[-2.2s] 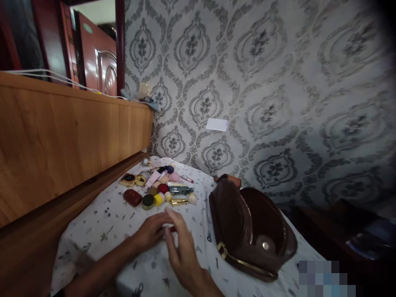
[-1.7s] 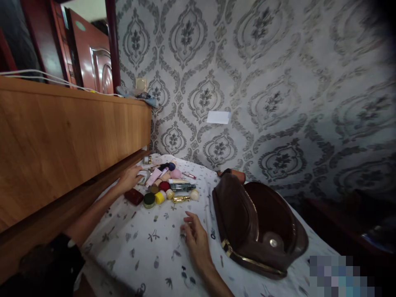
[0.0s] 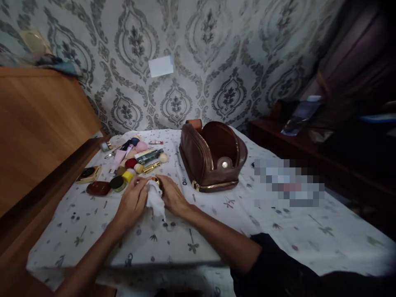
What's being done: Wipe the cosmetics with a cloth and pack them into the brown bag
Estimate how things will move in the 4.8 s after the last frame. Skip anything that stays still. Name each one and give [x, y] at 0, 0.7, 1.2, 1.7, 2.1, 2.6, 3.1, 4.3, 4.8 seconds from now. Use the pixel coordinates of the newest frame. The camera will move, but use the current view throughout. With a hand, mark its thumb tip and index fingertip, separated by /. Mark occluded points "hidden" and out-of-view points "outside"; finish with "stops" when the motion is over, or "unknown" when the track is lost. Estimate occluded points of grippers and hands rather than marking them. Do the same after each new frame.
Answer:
white wiping cloth: [155, 200] [152, 194] [140, 186] [142, 191] [141, 192] [149, 192] [134, 189] [151, 190] [144, 186]
frosted jar with gold lid: [157, 186] [154, 188] [151, 189] [154, 188] [152, 193] [156, 184] [150, 188] [158, 188] [152, 190]
left hand: [145, 186]/[153, 179] [150, 189]/[149, 185] [140, 185]/[142, 181] [141, 187]/[140, 181] [143, 189]/[147, 182] [148, 196]/[159, 195] [137, 187]/[137, 189] [147, 195]/[152, 191] [140, 186]/[143, 180]
right hand: [155, 196]/[152, 176] [154, 201]/[145, 183] [149, 202]/[148, 181] [150, 197]/[151, 179] [152, 203]/[146, 180] [152, 195]/[153, 180] [145, 203]/[147, 182] [151, 199]/[151, 184] [147, 199]/[149, 183]

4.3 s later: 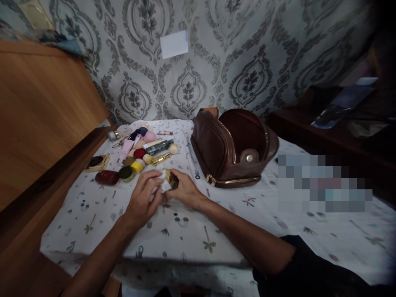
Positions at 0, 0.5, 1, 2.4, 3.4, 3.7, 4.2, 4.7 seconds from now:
white wiping cloth: [163, 182] [155, 178] [158, 179] [156, 188] [157, 184] [162, 187] [157, 184] [154, 182]
frosted jar with gold lid: [170, 181] [164, 182] [166, 185] [168, 182] [169, 185] [172, 182] [172, 191] [172, 186]
left hand: [159, 188]/[164, 184] [151, 178]/[153, 172] [155, 180]/[156, 173] [151, 188]/[161, 189] [154, 179]/[160, 176] [162, 187]/[167, 170] [158, 182]/[160, 174] [157, 179]/[157, 178]
right hand: [162, 192]/[162, 175] [159, 192]/[160, 175] [162, 188]/[160, 170] [165, 174]/[163, 168] [161, 192]/[161, 173] [163, 183]/[166, 171] [169, 180]/[162, 169] [166, 191]/[165, 175]

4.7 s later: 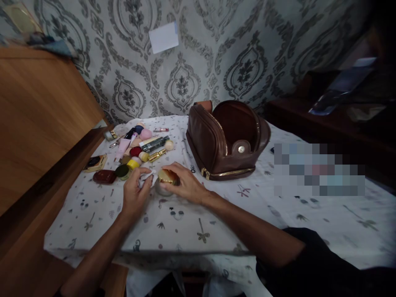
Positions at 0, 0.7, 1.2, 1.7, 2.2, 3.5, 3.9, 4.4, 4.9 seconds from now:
white wiping cloth: [148, 178] [152, 182] [160, 180] [158, 178] [155, 177] [163, 173] [158, 171] [149, 171] [151, 174]
frosted jar with gold lid: [166, 181] [165, 178] [169, 175] [168, 172] [167, 173] [169, 170] [167, 170] stops
left hand: [151, 176]/[151, 174] [151, 180]/[157, 177] [159, 178]/[164, 174] [156, 177]/[162, 174] [153, 175]/[158, 172] [162, 178]/[167, 166] [159, 169]/[163, 167] [153, 167]/[155, 169] [155, 169]/[157, 172]
right hand: [160, 186]/[159, 171] [167, 180]/[163, 169] [168, 184]/[163, 167] [168, 181]/[167, 168] [170, 181]/[165, 164] [168, 178]/[171, 165] [168, 178]/[171, 166] [169, 177]/[169, 163] [170, 180]/[167, 163]

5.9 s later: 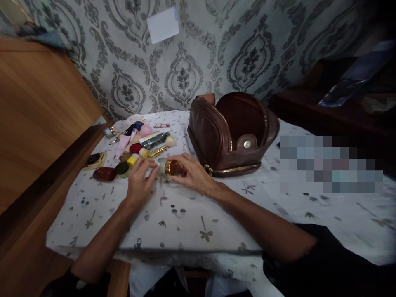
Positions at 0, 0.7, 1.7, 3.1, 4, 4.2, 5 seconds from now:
left hand: [156, 167]/[158, 168] [156, 167]/[158, 169] [156, 167]/[158, 168] [161, 172]/[163, 172] [162, 172]/[164, 173] [158, 169]/[161, 170] [161, 172]/[164, 174]
right hand: [169, 178]/[167, 161] [171, 176]/[171, 161] [169, 177]/[169, 162] [169, 177]/[175, 167] [169, 177]/[175, 169] [170, 176]/[176, 168] [170, 175]/[173, 166]

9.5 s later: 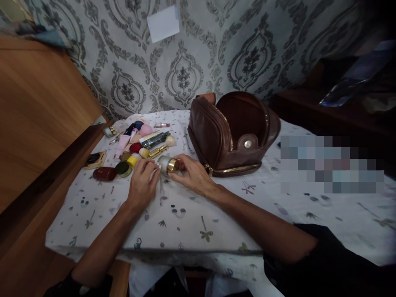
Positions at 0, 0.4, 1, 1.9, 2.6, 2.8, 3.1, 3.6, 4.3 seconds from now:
white wiping cloth: [155, 170] [160, 168] [159, 172] [159, 178] [158, 176] [153, 180] [149, 182] [163, 190] [164, 191]
frosted jar with gold lid: [169, 166] [170, 164] [169, 165] [169, 162] [171, 174] [166, 177] [159, 173] [182, 154] [220, 122]
left hand: [159, 169]/[161, 170] [163, 172]/[165, 173] [161, 171]/[163, 171] [167, 178]/[170, 176] [155, 176]/[161, 173] [149, 170]/[155, 168] [150, 162]/[154, 165] [168, 172]/[167, 182] [172, 174]/[170, 185]
right hand: [170, 175]/[172, 162] [172, 173]/[175, 162] [169, 172]/[175, 164] [175, 156]/[174, 165] [172, 161]/[175, 172] [170, 167]/[169, 173] [166, 175]/[162, 159] [185, 173]/[177, 145] [223, 130]/[220, 125]

